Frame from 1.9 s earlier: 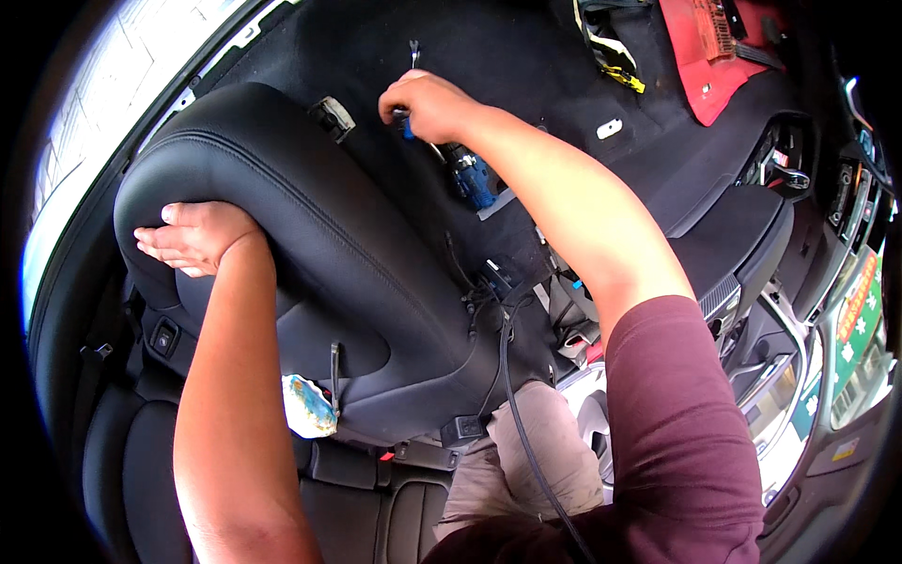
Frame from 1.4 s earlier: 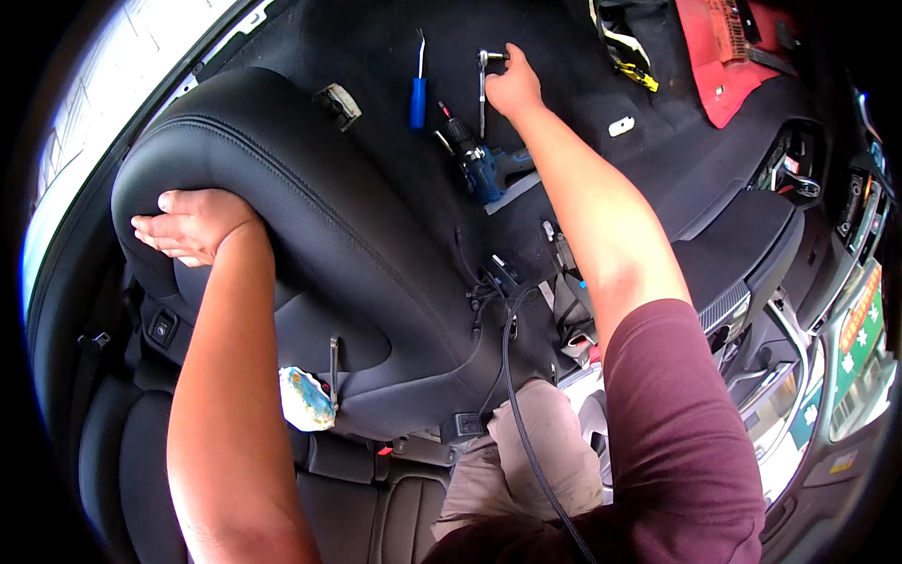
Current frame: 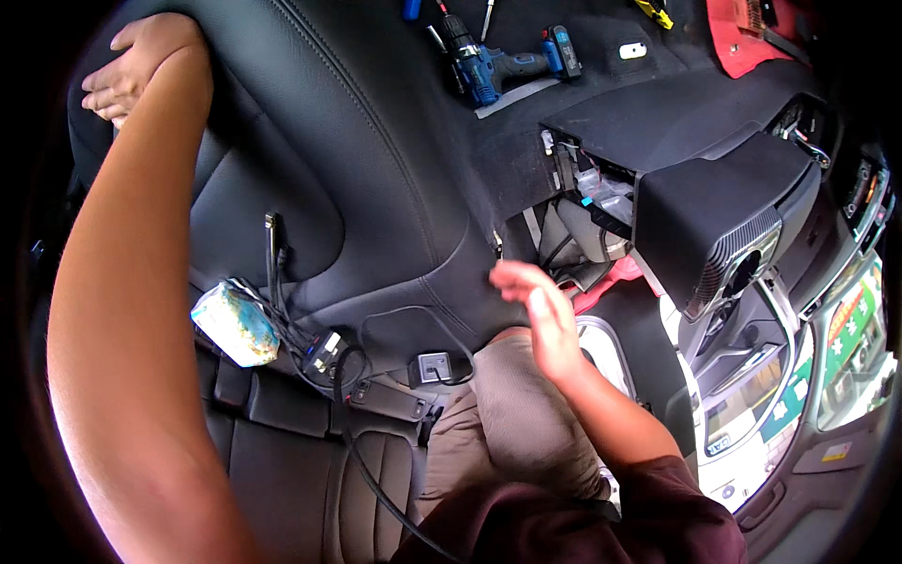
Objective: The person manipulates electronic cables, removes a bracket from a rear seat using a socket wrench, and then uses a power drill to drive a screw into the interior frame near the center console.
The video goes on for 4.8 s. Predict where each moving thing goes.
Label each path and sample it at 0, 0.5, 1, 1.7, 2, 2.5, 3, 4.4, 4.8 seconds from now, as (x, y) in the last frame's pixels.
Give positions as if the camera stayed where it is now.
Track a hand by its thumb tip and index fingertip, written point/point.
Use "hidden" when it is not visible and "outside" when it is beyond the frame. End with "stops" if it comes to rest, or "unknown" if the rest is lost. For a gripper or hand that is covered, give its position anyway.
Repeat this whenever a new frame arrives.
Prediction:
small black box with cable bundle: (324, 352) (324, 352) (324, 352) (389, 375) (420, 424) (465, 395) (562, 372) (657, 277) (657, 277)
black rectangular power bank: (431, 368) (431, 368) (431, 368) (431, 368) (431, 368) (439, 382) (661, 375) (677, 331) (674, 315)
right hand: (506, 309)/(494, 275) (476, 272)/(488, 227) (463, 259)/(479, 215) (469, 209)/(480, 183) (452, 223)/(461, 188) (452, 347)/(413, 360) (682, 353)/(668, 358) (692, 323)/(683, 324) (679, 300)/(671, 293)

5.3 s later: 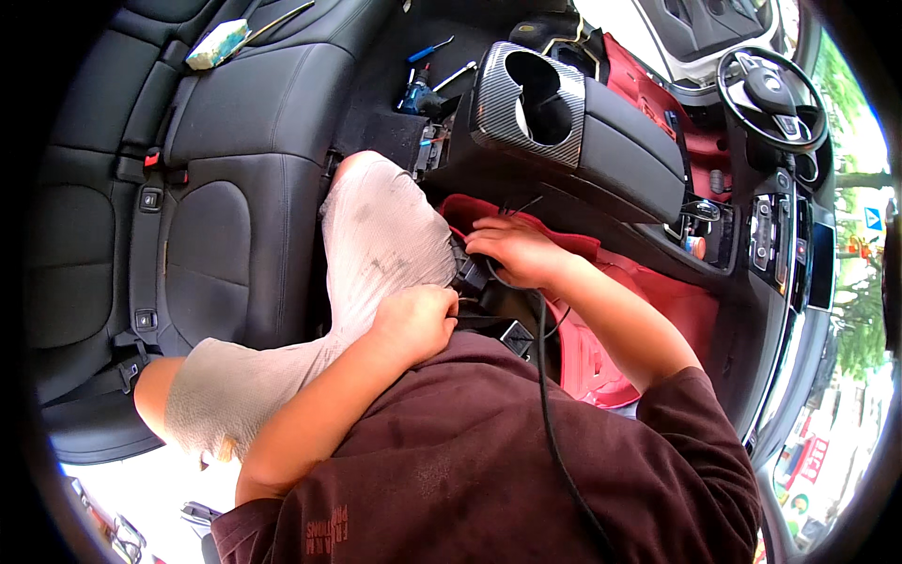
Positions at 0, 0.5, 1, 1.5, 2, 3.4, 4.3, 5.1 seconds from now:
small black box with cable bundle: (475, 275) (503, 283) (478, 301) (507, 303) (476, 314) (491, 316) (486, 318) (512, 342)
black rectangular power bank: (493, 333) (512, 334) (512, 334) hidden hidden hidden hidden hidden
left hand: (453, 321)/(444, 316) (449, 312)/(438, 309) (449, 307)/(441, 310) (452, 307)/(443, 311) (447, 302)/(440, 305) (464, 324)/(458, 311) (454, 332)/(449, 317) (475, 321)/(478, 314)
right hand: (498, 271)/(471, 248) (538, 301)/(519, 285) (508, 335)/(493, 312) (515, 330)/(513, 272) (492, 345)/(490, 300) (519, 336)/(512, 311) (521, 328)/(515, 318) (588, 254)/(583, 252)

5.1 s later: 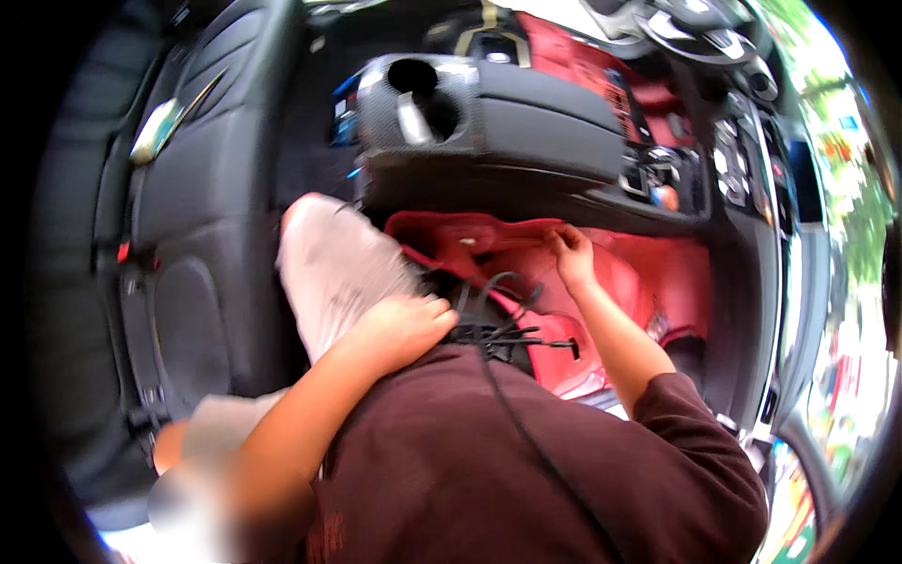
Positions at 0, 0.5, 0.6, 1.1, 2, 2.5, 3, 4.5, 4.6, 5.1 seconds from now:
left hand: (431, 334)/(432, 327) (462, 186)/(481, 175) (494, 155)/(515, 148) (593, 154)/(613, 149) (603, 184)/(606, 184) (606, 173)/(615, 166) (598, 170)/(606, 158) (601, 175)/(607, 165) (602, 176)/(608, 167) (613, 188)/(611, 184)
right hand: (547, 234)/(542, 234) (537, 270)/(567, 262) (534, 269)/(564, 260) (522, 269)/(551, 259) (554, 304)/(581, 296) (551, 309)/(578, 300) (648, 306)/(664, 304) (644, 312)/(647, 314) (643, 320)/(647, 324) (654, 321)/(657, 321)

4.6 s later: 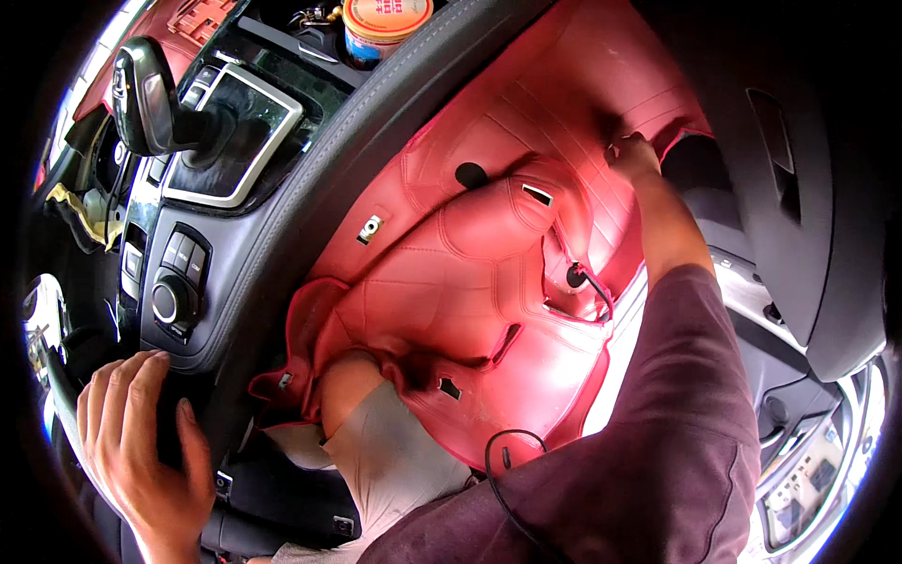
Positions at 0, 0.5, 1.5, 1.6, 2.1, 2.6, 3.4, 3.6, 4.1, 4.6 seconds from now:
chrome ratchet wrench: hidden hidden (141, 319) (141, 319) (141, 319) (123, 355) (99, 435) stops
clear plastic cup: (617, 151) (611, 199) (106, 289) (117, 271) (104, 299) stops
small metal socket bit: hidden hidden (133, 284) (133, 284) (133, 284) (127, 320) (132, 313) (133, 312) (135, 323) (140, 319)
left hand: (171, 413)/(153, 363) (195, 387)/(187, 374) (147, 481)/(129, 484) stops
right hand: (607, 149)/(617, 147) (618, 212)/(625, 204) (116, 279)/(117, 270) (130, 259)/(133, 254) (154, 331)/(141, 310) (129, 326)/(125, 315) (140, 306)/(132, 308) (134, 313)/(133, 306) (134, 322)/(132, 314) (139, 321)/(139, 313)

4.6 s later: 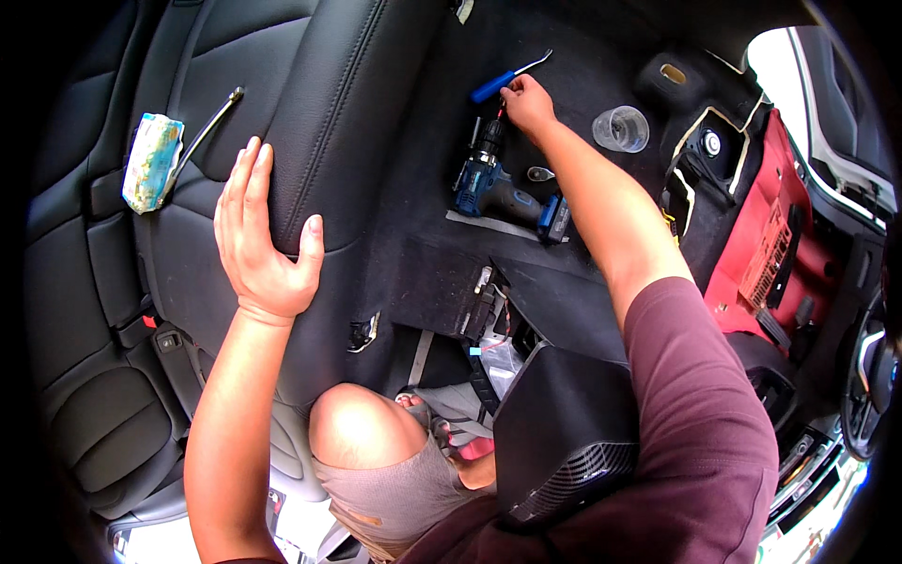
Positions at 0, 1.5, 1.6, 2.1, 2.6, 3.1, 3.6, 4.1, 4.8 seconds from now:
blue cordless drill: (482, 186) (475, 196) (475, 197) (478, 183) (531, 156) (590, 69) (591, 57) (594, 52) (596, 49)
small metal socket bit: (505, 94) (499, 93) (493, 99) (505, 98) (466, 91) (479, 3) stops
right hand: (500, 90)/(508, 89) (497, 92)/(492, 87) (491, 98)/(483, 95) (496, 208)/(504, 159) (531, 187)/(534, 156) (583, 70)/(563, 61) (562, 61)/(549, 63) (563, 60)/(554, 63) (568, 52)/(559, 52)

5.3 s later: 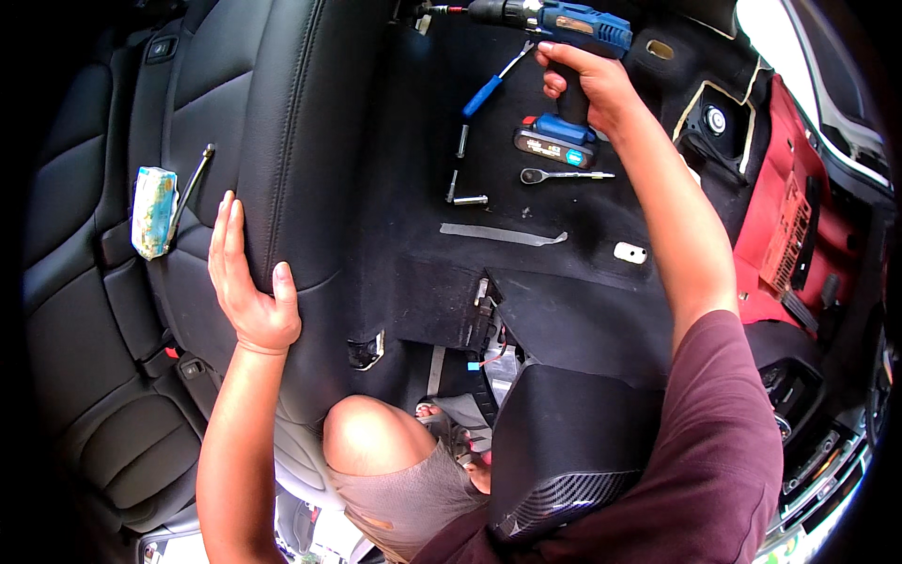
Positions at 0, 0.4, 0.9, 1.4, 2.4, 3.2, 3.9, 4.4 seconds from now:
blue cordless drill: (576, 37) (594, 34) (577, 41) (589, 34) (885, 252) (512, 448) (480, 387) (485, 382)
small metal socket bit: (433, 10) (437, 9) (435, 9) (441, 10) hidden (414, 401) (385, 344) (389, 339)
left hand: (278, 258)/(234, 199) (277, 259)/(234, 200) (277, 257)/(234, 199) (276, 257)/(235, 198) (280, 242)/(242, 193) (290, 188)/(246, 148) (282, 215)/(234, 174) (280, 213)/(232, 173)
right hand: (545, 45)/(539, 51) (566, 46)/(556, 40) (545, 50)/(536, 51) (556, 44)/(552, 49) unknown

